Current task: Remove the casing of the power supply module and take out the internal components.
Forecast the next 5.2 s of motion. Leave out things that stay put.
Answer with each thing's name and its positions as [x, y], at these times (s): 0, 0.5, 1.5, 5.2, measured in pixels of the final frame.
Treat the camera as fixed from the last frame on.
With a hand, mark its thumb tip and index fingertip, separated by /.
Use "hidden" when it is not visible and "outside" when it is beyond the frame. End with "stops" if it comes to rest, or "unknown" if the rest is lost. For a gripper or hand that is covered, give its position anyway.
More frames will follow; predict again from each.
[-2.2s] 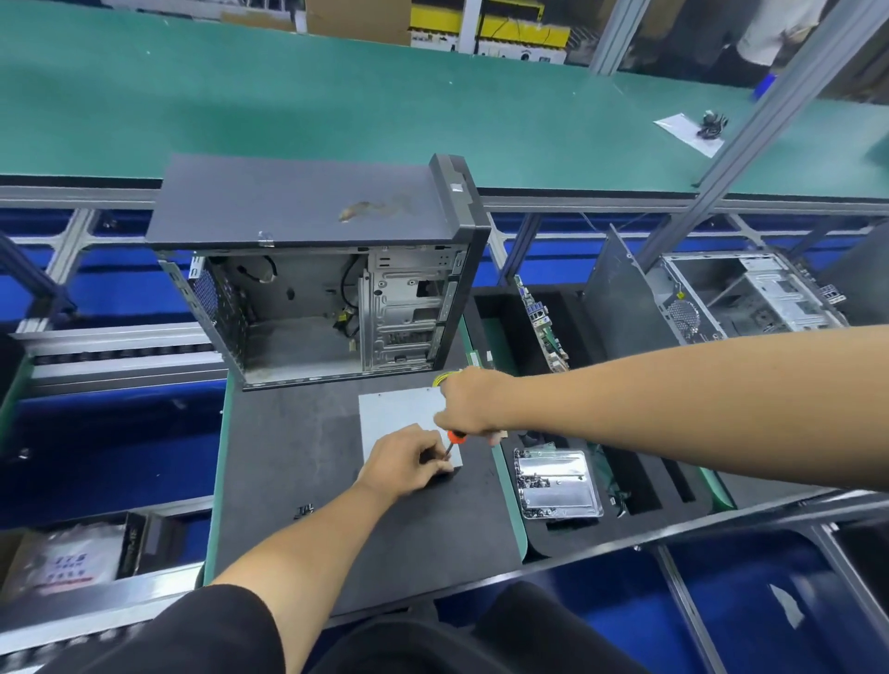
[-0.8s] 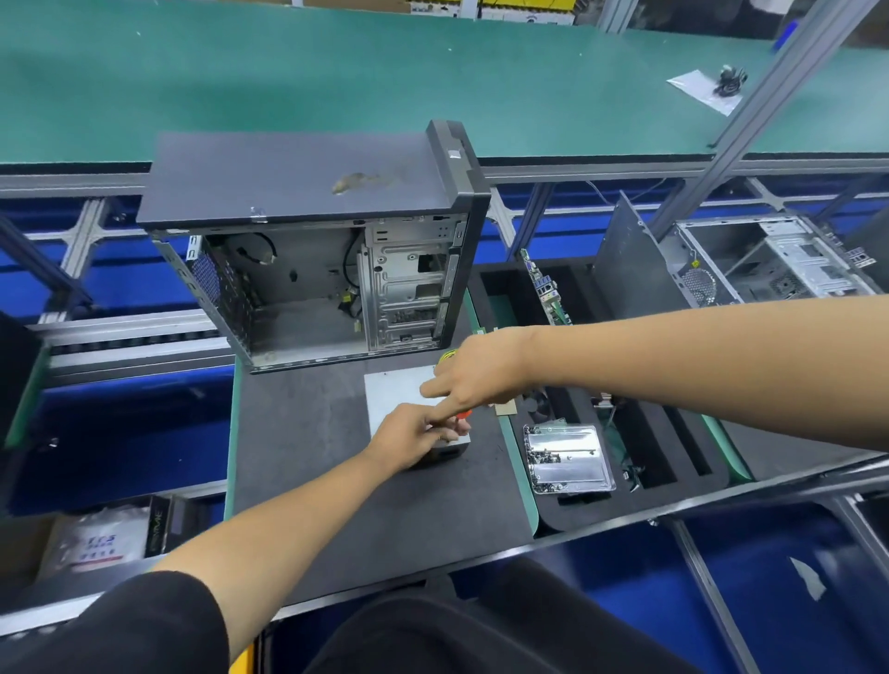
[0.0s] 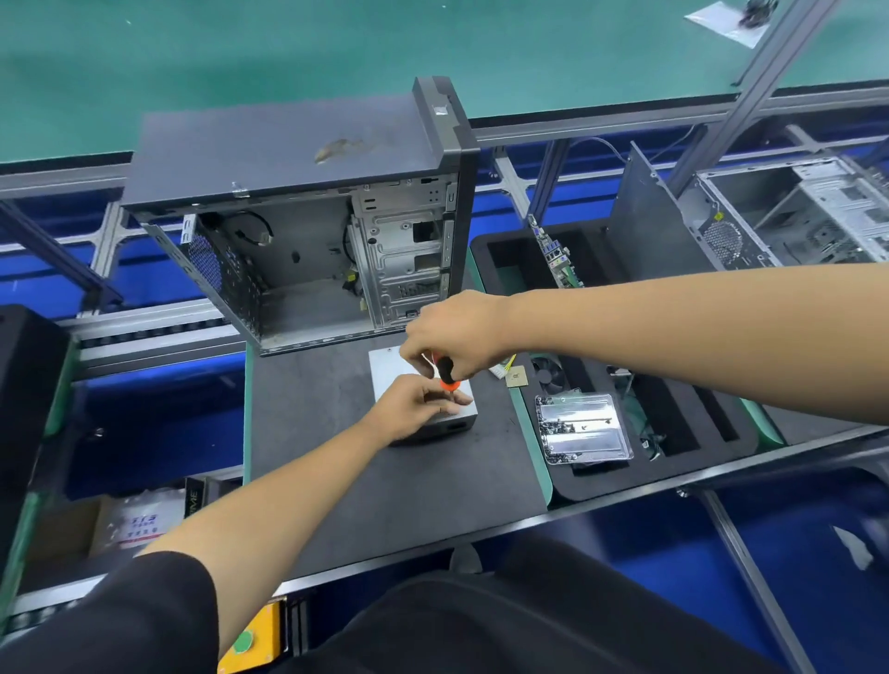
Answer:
right hand: [450, 366]/[433, 371] [418, 357]/[431, 343] [446, 356]/[434, 345] unknown

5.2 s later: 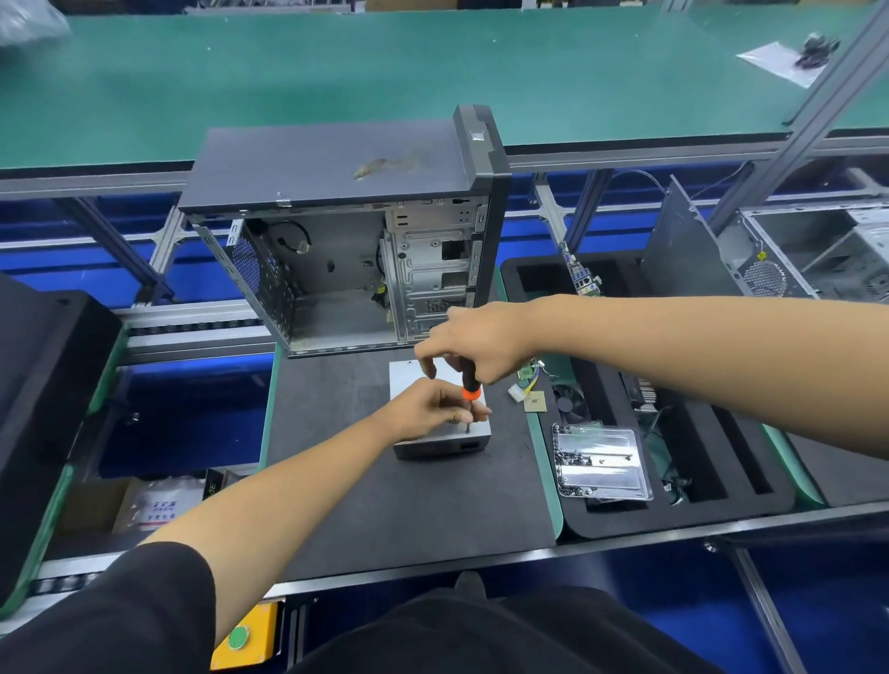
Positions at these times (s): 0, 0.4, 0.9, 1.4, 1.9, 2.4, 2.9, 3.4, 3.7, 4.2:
orange and black screwdriver: hidden hidden hidden [470, 389] [471, 380] [479, 369] [496, 336] [487, 337] [471, 356] [476, 362]
power supply base with circuit board: [444, 446] [448, 445] [446, 446] [444, 447] [444, 447] [445, 446] [448, 446] [450, 447] [437, 426] [437, 426]
left hand: [464, 419]/[476, 417] [473, 428]/[461, 424] [470, 424]/[476, 423] [467, 438]/[468, 418] [465, 435]/[467, 427] [480, 433]/[474, 423] [477, 428]/[475, 417] [482, 431]/[476, 426] [406, 395]/[407, 397] [349, 457]/[347, 458]

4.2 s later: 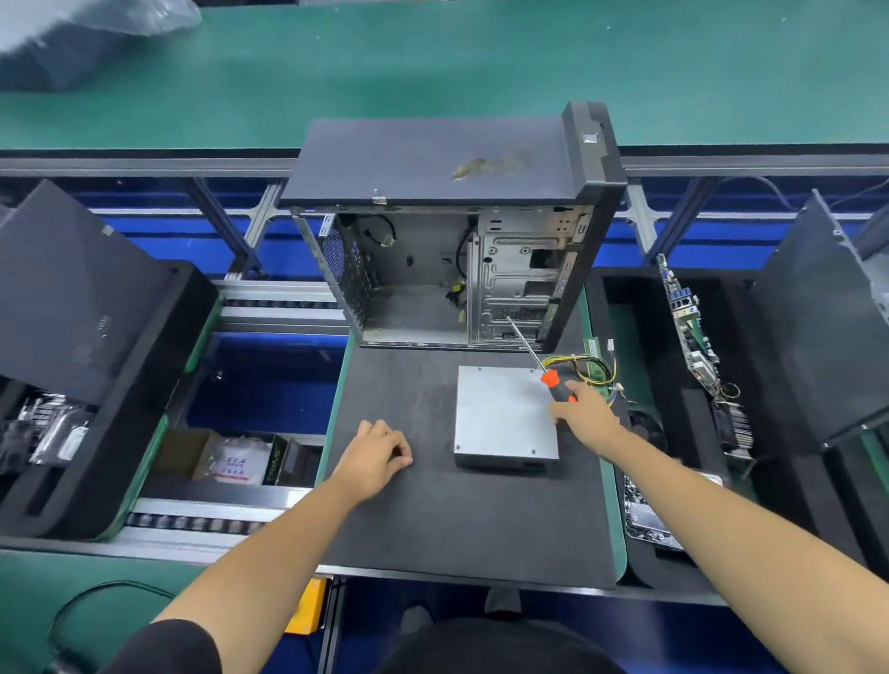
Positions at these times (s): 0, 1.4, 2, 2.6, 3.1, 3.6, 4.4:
orange and black screwdriver: [550, 378] [568, 371] [485, 313] [392, 313] [449, 330] [476, 320] [463, 346]
silver power supply cover: [506, 413] [510, 399] [443, 367] [371, 370] [393, 378] [394, 374] [380, 363]
left hand: [409, 455]/[407, 455] [461, 364]/[467, 378] [406, 351]/[408, 344] [352, 334]/[349, 342] [354, 347]/[374, 356] [367, 353]/[372, 337] [453, 364]/[459, 354]
right hand: [555, 417]/[569, 409] [566, 397]/[584, 402] [475, 351]/[473, 332] [395, 338]/[407, 337] [471, 327]/[465, 321] [492, 313]/[485, 308] [460, 342]/[468, 335]

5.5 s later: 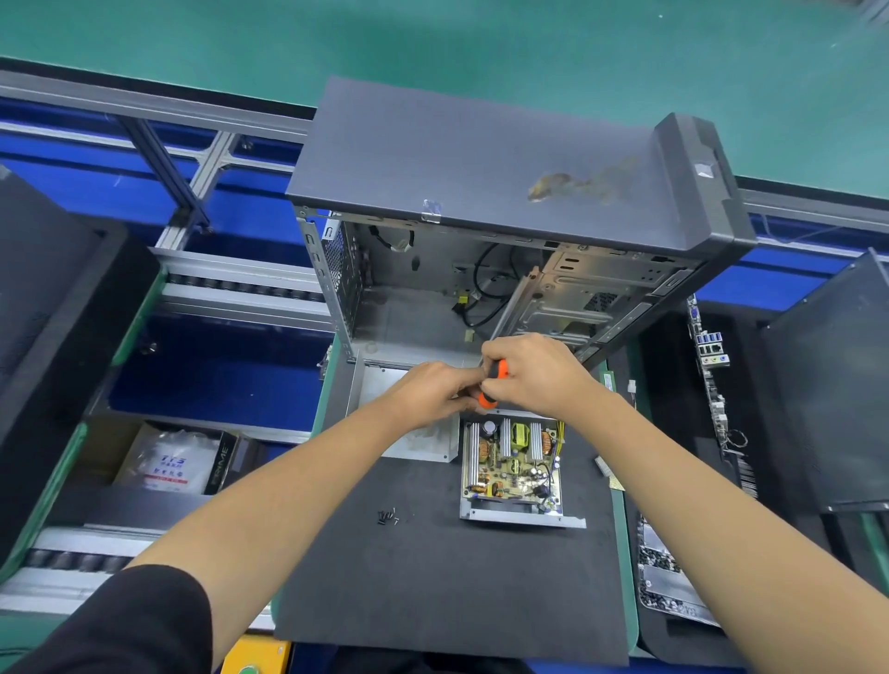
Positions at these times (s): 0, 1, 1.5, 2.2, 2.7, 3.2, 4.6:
orange and black screwdriver: [489, 393] [481, 409] [487, 412] [514, 451] [513, 447] [511, 451] [505, 458]
power supply base with circuit board: [514, 467] [514, 466] [514, 468] [542, 517] stops
left hand: [473, 405]/[479, 390] [466, 407]/[466, 396] [496, 430]/[492, 406] [486, 444]/[497, 442] [488, 436]/[501, 434] [493, 436]/[491, 434] [500, 461]/[498, 439]
right hand: [488, 386]/[495, 379] [479, 417]/[478, 400] [511, 395]/[482, 398] [528, 444]/[503, 432] [528, 440]/[506, 431] [523, 445]/[505, 437] [516, 454]/[500, 451]

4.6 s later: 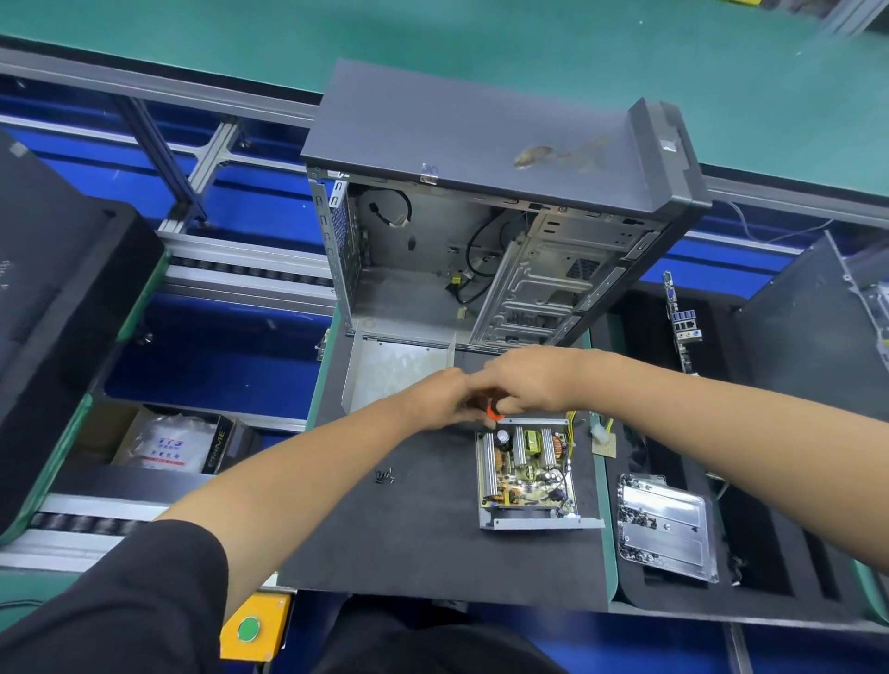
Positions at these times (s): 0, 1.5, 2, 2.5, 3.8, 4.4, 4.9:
orange and black screwdriver: [493, 410] [503, 405] [507, 399] [506, 400] [507, 398] [499, 401] [499, 399]
left hand: [489, 420]/[488, 402] [494, 420]/[487, 410] [495, 417]/[486, 401] [497, 417]/[491, 404] [448, 417]/[471, 379] [464, 436]/[469, 428] [475, 428]/[473, 428]
right hand: [504, 405]/[489, 404] [501, 392]/[490, 370] [518, 401]/[502, 389] [515, 395]/[508, 390] [523, 392]/[500, 385] [511, 395]/[492, 390] [500, 393]/[489, 376]

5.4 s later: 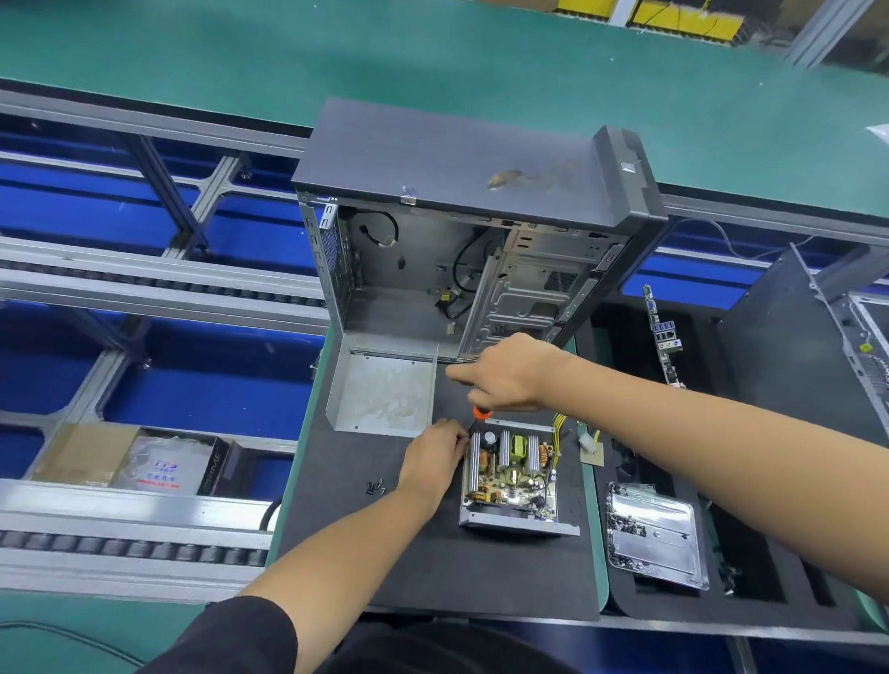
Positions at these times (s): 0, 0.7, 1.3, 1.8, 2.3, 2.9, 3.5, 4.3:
right hand: [471, 388]/[460, 374] [488, 407]/[463, 385] [477, 389]/[469, 375] [480, 387]/[478, 379] [482, 392]/[473, 381] [489, 408]/[465, 387] [483, 390]/[470, 380] [482, 401]/[477, 379]

